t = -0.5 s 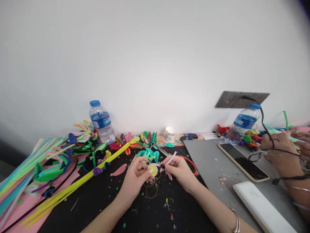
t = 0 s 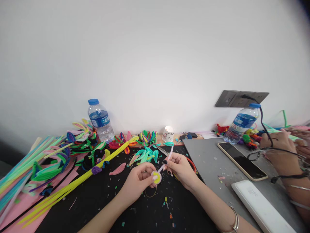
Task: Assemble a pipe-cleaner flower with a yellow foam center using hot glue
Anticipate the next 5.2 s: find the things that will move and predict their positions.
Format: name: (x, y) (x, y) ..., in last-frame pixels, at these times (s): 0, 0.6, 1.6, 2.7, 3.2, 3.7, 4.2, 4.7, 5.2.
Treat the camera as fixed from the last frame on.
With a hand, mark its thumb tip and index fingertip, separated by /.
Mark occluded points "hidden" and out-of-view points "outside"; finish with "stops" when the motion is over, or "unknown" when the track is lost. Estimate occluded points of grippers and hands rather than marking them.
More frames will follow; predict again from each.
yellow flower center with pale pipe-cleaner rim: (156, 177) (157, 180) (152, 170) (150, 167) (150, 168) stops
pink hot glue gun: hidden hidden (210, 163) (178, 157) (176, 157) (176, 157) (178, 154) (177, 157) (177, 158)
left hand: (159, 176)/(155, 173) (159, 178)/(156, 175) (154, 168)/(151, 165) (150, 166)/(147, 162) (151, 167)/(148, 163) stops
right hand: (164, 161)/(166, 163) (164, 160)/(167, 163) (223, 168)/(214, 157) (173, 168)/(174, 165) (172, 167)/(173, 165) (172, 165)/(173, 164) (173, 161)/(176, 163) (173, 167)/(175, 166) (173, 168)/(176, 166)

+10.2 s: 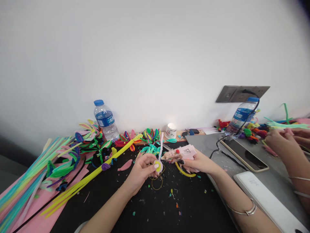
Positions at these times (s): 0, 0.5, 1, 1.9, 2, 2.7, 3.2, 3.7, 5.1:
yellow flower center with pale pipe-cleaner rim: (158, 166) (158, 168) (158, 168) (158, 167) (158, 167) (158, 166) (159, 167) (153, 160) (160, 169)
pink hot glue gun: (182, 153) (184, 151) (186, 148) (183, 152) (184, 152) (183, 154) (185, 149) (186, 146) (199, 145)
left hand: (159, 165)/(156, 161) (160, 166)/(157, 162) (160, 166)/(157, 163) (160, 165)/(157, 162) (160, 166)/(157, 162) (160, 165)/(157, 161) (160, 166)/(157, 162) (155, 159)/(152, 156) (162, 169)/(161, 168)
right hand: (179, 161)/(184, 164) (180, 158)/(185, 163) (182, 154)/(184, 156) (180, 161)/(183, 163) (181, 159)/(183, 162) (181, 165)/(186, 166) (180, 158)/(184, 160) (182, 151)/(182, 151) (176, 158)/(172, 160)

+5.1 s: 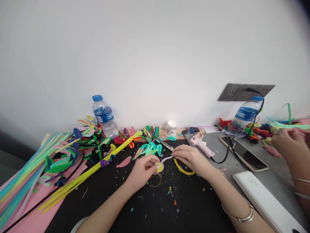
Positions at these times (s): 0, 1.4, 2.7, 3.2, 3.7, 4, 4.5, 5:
yellow flower center with pale pipe-cleaner rim: (159, 167) (154, 158) stops
left hand: (161, 166)/(160, 165) (155, 157)/(152, 152) stops
right hand: (175, 156)/(171, 158) (169, 162)/(166, 165) (164, 167)/(162, 171) (162, 168)/(160, 171) stops

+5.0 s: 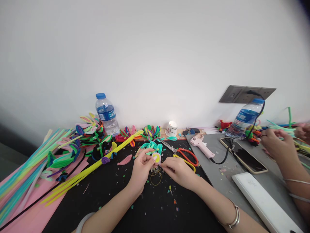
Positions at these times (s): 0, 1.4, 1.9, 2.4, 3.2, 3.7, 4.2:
right hand: (162, 167)/(161, 171) (162, 167)/(160, 171) (162, 167)/(160, 170) (162, 166)/(160, 170) (164, 164)/(161, 168) (165, 163)/(162, 167) (167, 161)/(163, 162)

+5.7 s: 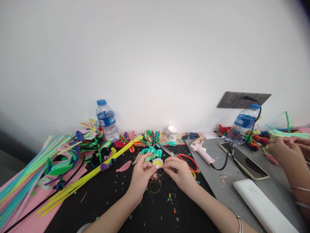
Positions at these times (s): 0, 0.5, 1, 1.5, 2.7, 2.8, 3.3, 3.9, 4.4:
yellow flower center with pale pipe-cleaner rim: (157, 163) (159, 164) (160, 164) (161, 165) (166, 157) stops
left hand: (160, 164)/(153, 155) (160, 165)/(152, 153) (161, 166)/(151, 151) (162, 167)/(152, 151) (156, 161)/(154, 161) (156, 161)/(153, 161) (155, 160)/(151, 159) (153, 158)/(152, 162) (157, 161)/(155, 158)
right hand: (164, 166)/(162, 171) (162, 168)/(163, 170) (163, 167)/(164, 167) (163, 168)/(164, 168) (169, 159)/(169, 161) stops

